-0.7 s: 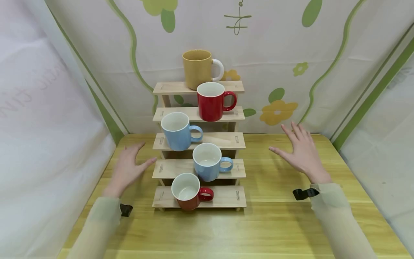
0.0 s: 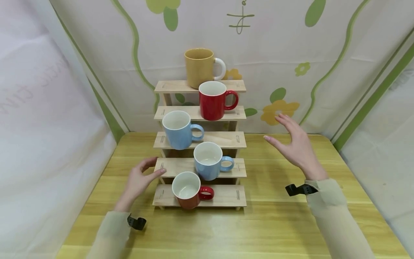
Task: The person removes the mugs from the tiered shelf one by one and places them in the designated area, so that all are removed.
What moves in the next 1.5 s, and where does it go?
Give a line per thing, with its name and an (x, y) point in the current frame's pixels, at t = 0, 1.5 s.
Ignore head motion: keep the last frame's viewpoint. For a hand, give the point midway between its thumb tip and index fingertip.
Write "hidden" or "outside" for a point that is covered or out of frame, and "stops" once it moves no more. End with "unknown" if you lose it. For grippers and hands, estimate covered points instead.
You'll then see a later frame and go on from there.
right hand: (272, 127) (239, 69)

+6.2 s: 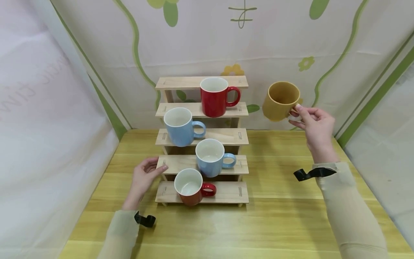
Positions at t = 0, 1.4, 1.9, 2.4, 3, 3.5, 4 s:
yellow mug with white handle: (281, 101) (264, 135) (261, 138) (261, 138) (259, 137) stops
right hand: (300, 107) (278, 141) (274, 143) (272, 141) (268, 141) (267, 142) (276, 119)

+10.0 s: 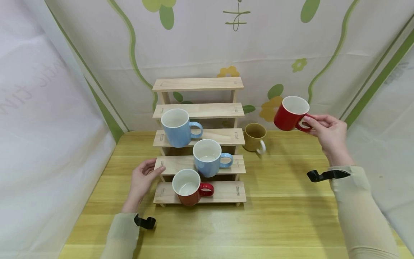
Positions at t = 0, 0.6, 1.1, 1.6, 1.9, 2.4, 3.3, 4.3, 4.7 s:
red mug with white interior: (291, 113) (287, 126) (281, 135) (277, 138) stops
right hand: (309, 117) (302, 130) (293, 139) (288, 141) (286, 142) (285, 142) (281, 123) (235, 134) (223, 135)

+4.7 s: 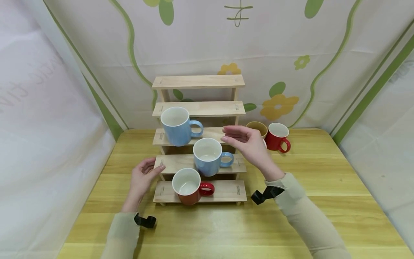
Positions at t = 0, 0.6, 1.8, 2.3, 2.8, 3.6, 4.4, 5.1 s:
light blue mug: (177, 126) (177, 126) (177, 126) (177, 126) (176, 126) (176, 126) (183, 120) (202, 118)
right hand: (224, 134) (211, 129) (197, 124) (194, 123) (192, 123) (191, 124) (199, 121) (220, 121)

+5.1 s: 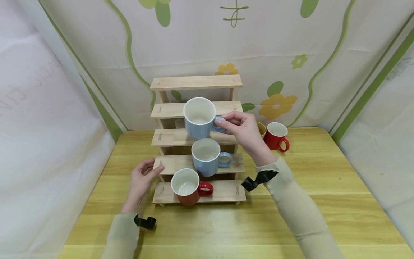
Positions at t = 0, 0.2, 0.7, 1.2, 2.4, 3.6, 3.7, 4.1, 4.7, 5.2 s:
light blue mug: (200, 118) (210, 118) (235, 120) (258, 124) (310, 130) (296, 132) stops
right hand: (217, 121) (227, 122) (253, 124) (278, 131) (326, 137) (306, 137) (305, 137) (305, 138) (306, 139) (310, 126)

